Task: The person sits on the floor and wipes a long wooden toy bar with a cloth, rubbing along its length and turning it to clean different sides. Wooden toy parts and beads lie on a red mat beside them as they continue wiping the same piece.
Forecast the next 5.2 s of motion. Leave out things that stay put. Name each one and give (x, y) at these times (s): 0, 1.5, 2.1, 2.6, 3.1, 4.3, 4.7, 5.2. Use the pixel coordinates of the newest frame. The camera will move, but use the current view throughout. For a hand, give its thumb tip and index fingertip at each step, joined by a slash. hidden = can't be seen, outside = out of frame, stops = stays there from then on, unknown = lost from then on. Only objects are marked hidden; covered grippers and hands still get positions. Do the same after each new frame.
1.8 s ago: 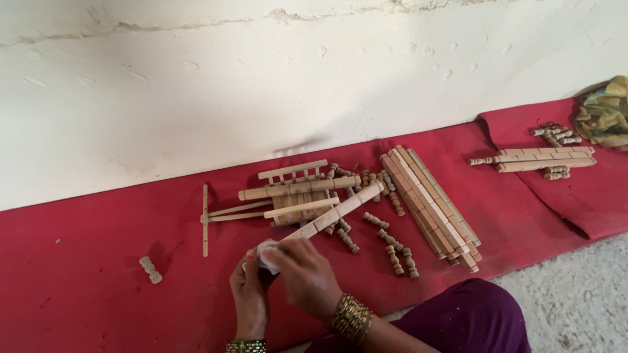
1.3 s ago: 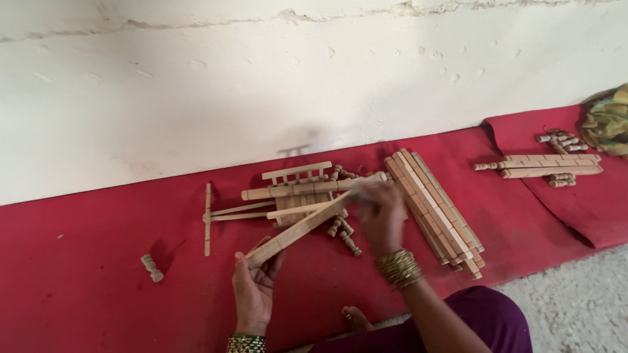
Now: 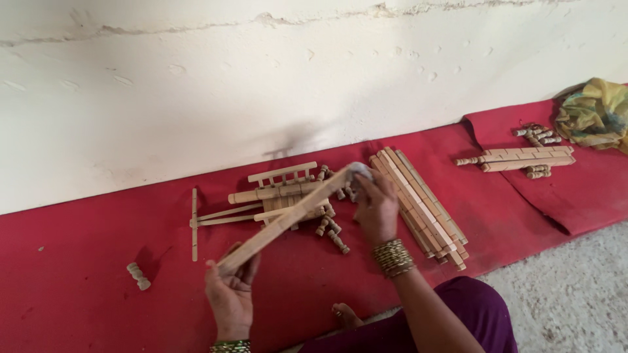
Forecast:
long wooden toy bar: (289, 219) (291, 229) (298, 226) (311, 226) (299, 222) (291, 227) (302, 226) (306, 232)
small grey-white wiping cloth: (359, 174) (363, 179) (376, 181) (261, 251) (279, 229) (348, 185) (259, 249) (263, 257)
left hand: (209, 259)/(238, 247) (211, 260)/(240, 249) (221, 255)/(240, 249) (238, 261)/(252, 250) (244, 260)/(256, 244) (209, 261)/(238, 246) (221, 262)/(244, 250) (225, 256)/(253, 244)
right hand: (354, 186)/(350, 177) (359, 180)/(355, 177) (380, 184)/(375, 181) (281, 246)/(271, 242) (294, 250)/(284, 234) (350, 194)/(336, 190) (280, 252)/(262, 246) (282, 258)/(274, 251)

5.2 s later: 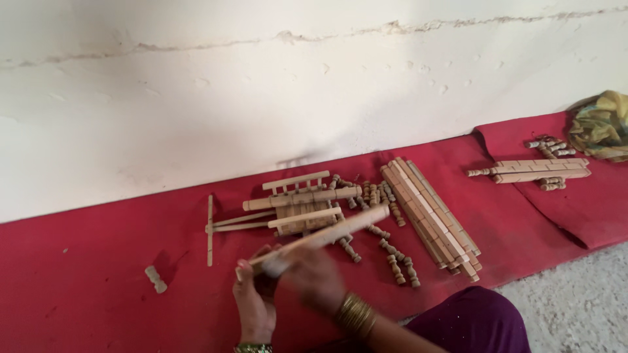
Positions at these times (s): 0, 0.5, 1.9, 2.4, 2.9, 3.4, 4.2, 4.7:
long wooden toy bar: (318, 239) (292, 224) (305, 235) (308, 236) (315, 232) (311, 226) (318, 232) (308, 232)
small grey-white wiping cloth: (276, 264) (373, 201) (366, 195) (379, 196) (267, 259) (297, 247) (256, 270) (384, 194)
left hand: (239, 261)/(266, 250) (211, 265)/(236, 255) (228, 264)/(252, 251) (227, 259)/(257, 250) (231, 264)/(260, 251) (240, 265)/(266, 247) (234, 262)/(264, 245) (228, 259)/(256, 243)
right hand: (294, 264)/(287, 258) (379, 204)/(375, 193) (367, 200)/(364, 198) (387, 201)/(384, 194) (293, 263)/(282, 259) (303, 260)/(301, 252) (282, 277)/(266, 268) (386, 190)/(385, 182)

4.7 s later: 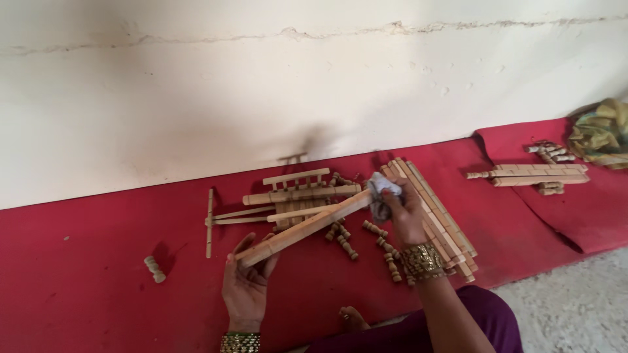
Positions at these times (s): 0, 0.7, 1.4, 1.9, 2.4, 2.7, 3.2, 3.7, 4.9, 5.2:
long wooden toy bar: (306, 227) (324, 235) (331, 237) (307, 235) (308, 232) (306, 235) (303, 234) (308, 230) (324, 231) (301, 228)
small grey-white wiping cloth: (383, 193) (261, 259) (270, 251) (377, 204) (291, 240) (371, 201) (341, 209) (385, 195) (253, 263) (351, 208)
left hand: (227, 252)/(255, 238) (243, 253)/(264, 239) (243, 253)/(273, 240) (225, 255)/(257, 240) (218, 257)/(252, 240) (223, 259)/(256, 243) (216, 262)/(247, 244) (230, 250)/(253, 243) (234, 258)/(267, 238) (207, 259)/(248, 238)
right hand: (385, 189)/(384, 181) (280, 256)/(270, 247) (287, 262)/(275, 252) (368, 209)/(365, 198) (308, 247)/(294, 241) (369, 211)/(362, 197) (347, 220)/(338, 213) (384, 201)/(379, 192) (267, 276)/(256, 260) (351, 211)/(345, 205)

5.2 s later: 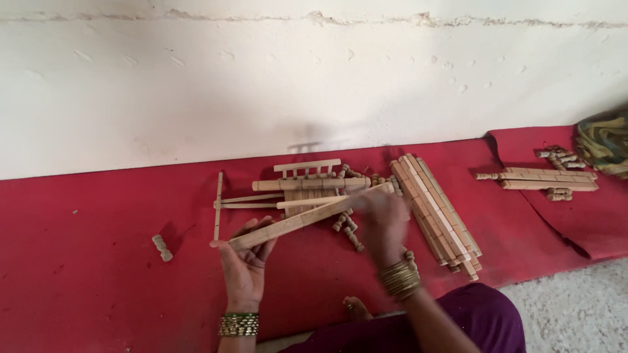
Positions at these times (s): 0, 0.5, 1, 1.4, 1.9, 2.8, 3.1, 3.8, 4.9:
long wooden toy bar: (310, 217) (314, 215) (335, 215) (319, 214) (335, 218) (319, 217) (330, 213) (324, 219) (328, 207)
small grey-white wiping cloth: (361, 200) (390, 192) (284, 230) (400, 186) (308, 225) (399, 189) (308, 223) (274, 229) (299, 225)
left hand: (216, 240)/(256, 223) (230, 227)/(260, 221) (240, 232)/(265, 228) (237, 229)/(264, 223) (256, 230)/(270, 218) (238, 228)/(256, 225) (258, 230)/(268, 221) (247, 233)/(264, 224) (250, 235)/(273, 222)
right hand: (361, 203)/(355, 197) (393, 199)/(393, 187) (305, 236)/(294, 228) (396, 192)/(396, 179) (316, 227)/(314, 220) (399, 194)/(400, 183) (316, 227)/(311, 222) (286, 245)/(275, 229) (315, 244)/(307, 228)

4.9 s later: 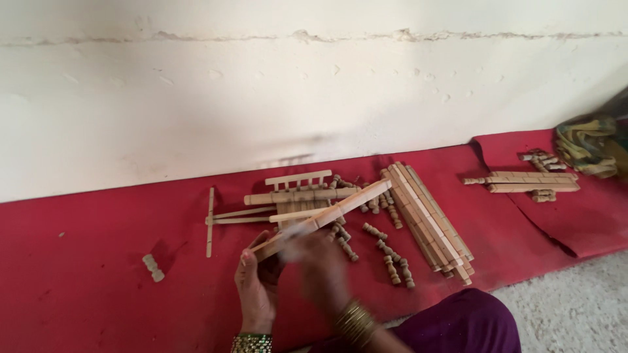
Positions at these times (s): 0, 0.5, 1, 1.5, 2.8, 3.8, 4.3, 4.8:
long wooden toy bar: (321, 219) (312, 229) (318, 222) (303, 230) (324, 226) (306, 235) (319, 230) (321, 236)
small grey-white wiping cloth: (292, 238) (386, 191) (351, 206) (370, 202) (362, 207) (382, 207) (285, 242) (272, 247)
left hand: (244, 251)/(266, 236) (233, 253)/(257, 238) (236, 246)/(256, 234) (223, 248)/(248, 236) (245, 245)/(269, 240) (226, 246)/(255, 237) (226, 250)/(258, 234) (241, 251)/(269, 236)
right hand: (309, 256)/(300, 241) (392, 192)/(387, 184) (356, 213)/(347, 204) (366, 208)/(358, 201) (356, 216)/(357, 206) (383, 211)/(383, 200) (302, 248)/(291, 238) (274, 269)/(272, 251)

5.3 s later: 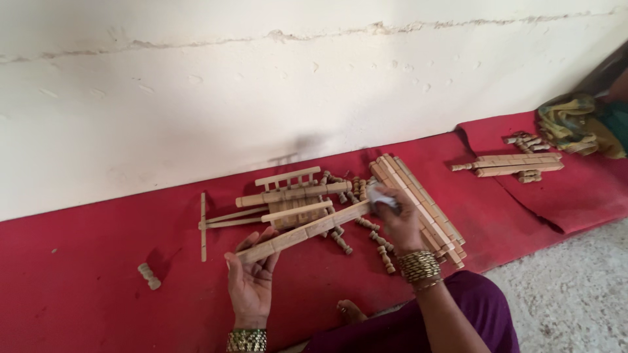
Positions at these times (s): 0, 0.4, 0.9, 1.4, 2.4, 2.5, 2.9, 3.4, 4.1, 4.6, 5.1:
long wooden toy bar: (309, 230) (306, 215) (323, 210) (304, 215) (318, 218) (312, 220) (314, 214) (332, 205) (318, 207) (308, 216) (309, 212)
small grey-white wiping cloth: (380, 195) (393, 196) (293, 226) (371, 172) (287, 231) (333, 197) (391, 164) (281, 249) (277, 234) (386, 172) (300, 225)
left hand: (226, 250)/(255, 233) (231, 228)/(247, 228) (251, 245)/(267, 235) (239, 246)/(254, 237) (267, 256)/(264, 232) (256, 256)/(259, 232) (236, 244)/(253, 229) (258, 248)/(275, 234) (249, 247)/(264, 233) (235, 245)/(249, 236) (234, 249)/(258, 238)
right hand: (379, 202)/(379, 189) (392, 201)/(394, 189) (309, 234)/(297, 230) (366, 178)/(362, 172) (306, 229)/(296, 227) (339, 202)/(330, 205) (392, 177)/(388, 161) (286, 252)/(280, 241) (290, 237)/(280, 234) (385, 183)/(382, 170) (312, 228)/(302, 222)

